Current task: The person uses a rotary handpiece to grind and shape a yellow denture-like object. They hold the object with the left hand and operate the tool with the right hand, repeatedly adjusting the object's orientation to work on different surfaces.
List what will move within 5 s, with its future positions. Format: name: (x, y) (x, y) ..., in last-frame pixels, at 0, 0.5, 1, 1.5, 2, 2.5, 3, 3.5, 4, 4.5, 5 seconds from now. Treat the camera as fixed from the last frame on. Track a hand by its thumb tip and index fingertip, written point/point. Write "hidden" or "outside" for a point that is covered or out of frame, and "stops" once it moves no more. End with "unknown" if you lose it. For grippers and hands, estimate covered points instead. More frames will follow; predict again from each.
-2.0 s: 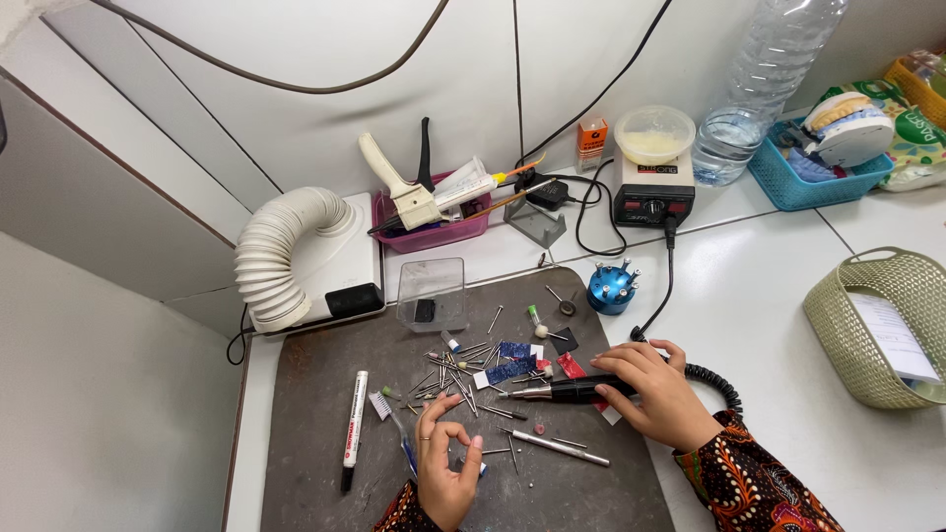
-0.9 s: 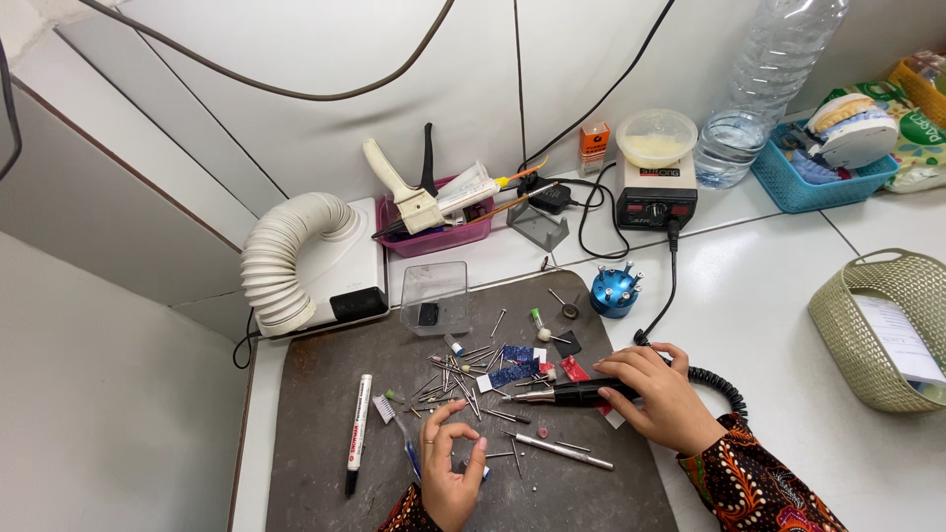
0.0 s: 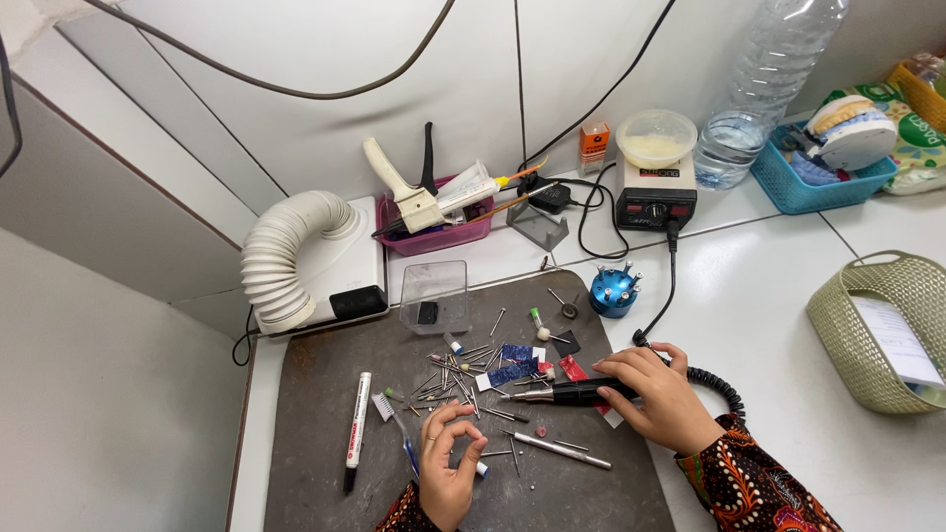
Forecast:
black and silver rotary handpiece: (582, 393) (582, 392) (583, 399) (579, 392) (585, 388) (585, 388) (585, 388) (585, 388) (585, 388) (584, 395) (615, 380)
yellow dental cast: hidden hidden hidden hidden outside outside outside (606, 439) (497, 434) (517, 431) (515, 422)
left hand: (485, 436)/(478, 439) (471, 393)/(480, 392) (465, 369)/(487, 368) (542, 393)/(540, 359) (537, 385)/(534, 355) (541, 387)/(539, 355) (549, 397)/(548, 366) (547, 413)/(554, 382) (479, 431)/(497, 402) (523, 475)/(514, 443) (530, 457)/(522, 435)
right hand: (603, 394)/(599, 371) (603, 390)/(595, 367) (599, 412)/(589, 380) (596, 403)/(591, 373) (844, 404)/(852, 403) outside outside (618, 473)/(621, 454) (517, 466)/(504, 446) (562, 411)/(554, 383) (599, 390)/(582, 383)

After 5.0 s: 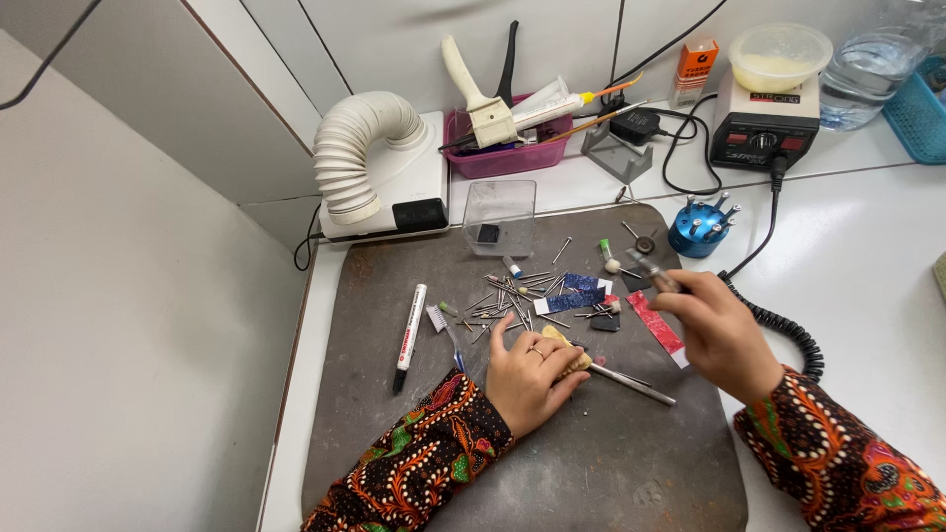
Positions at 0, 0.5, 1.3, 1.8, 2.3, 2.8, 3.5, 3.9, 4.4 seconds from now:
black and silver rotary handpiece: (692, 307) (698, 335) (706, 350) (676, 350) (686, 386) (679, 404) stops
left hand: (585, 377)/(578, 354) (563, 368)/(561, 357) (548, 356)/(551, 339) (552, 373)/(534, 338) (556, 368)/(556, 350) (558, 373)/(559, 356) stops
right hand: (674, 312)/(655, 302) (703, 311)/(692, 259) (659, 338)/(659, 288) (618, 331)/(609, 300) (617, 363)/(620, 328) (610, 383)/(607, 350) (605, 399)/(602, 363) (608, 392)/(602, 359) (609, 385)/(605, 352)

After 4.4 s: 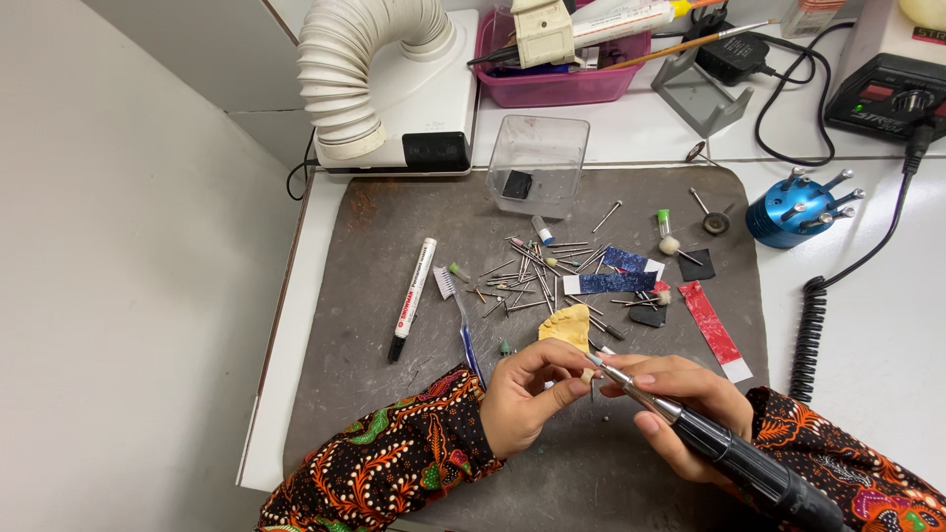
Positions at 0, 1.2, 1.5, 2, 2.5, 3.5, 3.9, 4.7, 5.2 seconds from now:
left hand: (581, 389)/(585, 371) (578, 375)/(588, 350) (572, 376)/(572, 374) (576, 378)/(583, 366) (569, 358)/(574, 364) (580, 373)/(588, 370) stops
right hand: (641, 414)/(645, 378) (656, 393)/(658, 361) (654, 398)/(657, 365) (654, 403)/(657, 367) (657, 400)/(660, 364) (659, 408)/(657, 376) (654, 410)/(653, 378) stops

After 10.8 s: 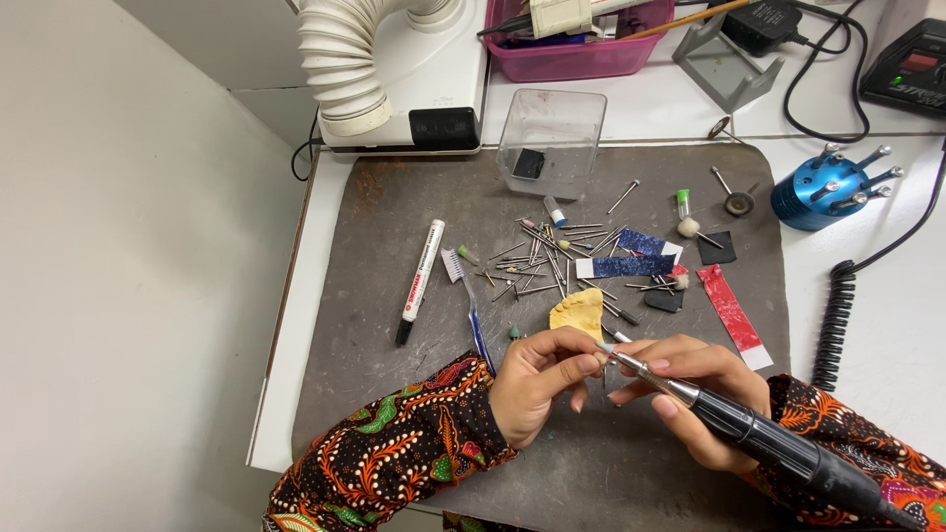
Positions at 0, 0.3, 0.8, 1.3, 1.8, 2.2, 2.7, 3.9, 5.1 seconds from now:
left hand: (588, 361)/(594, 354) (588, 360)/(596, 355) (589, 361)/(595, 356) (586, 362)/(591, 353) (586, 361)/(593, 354) (587, 362)/(590, 352) (590, 365)/(589, 350) (581, 350)/(601, 335) (586, 364)/(581, 326)

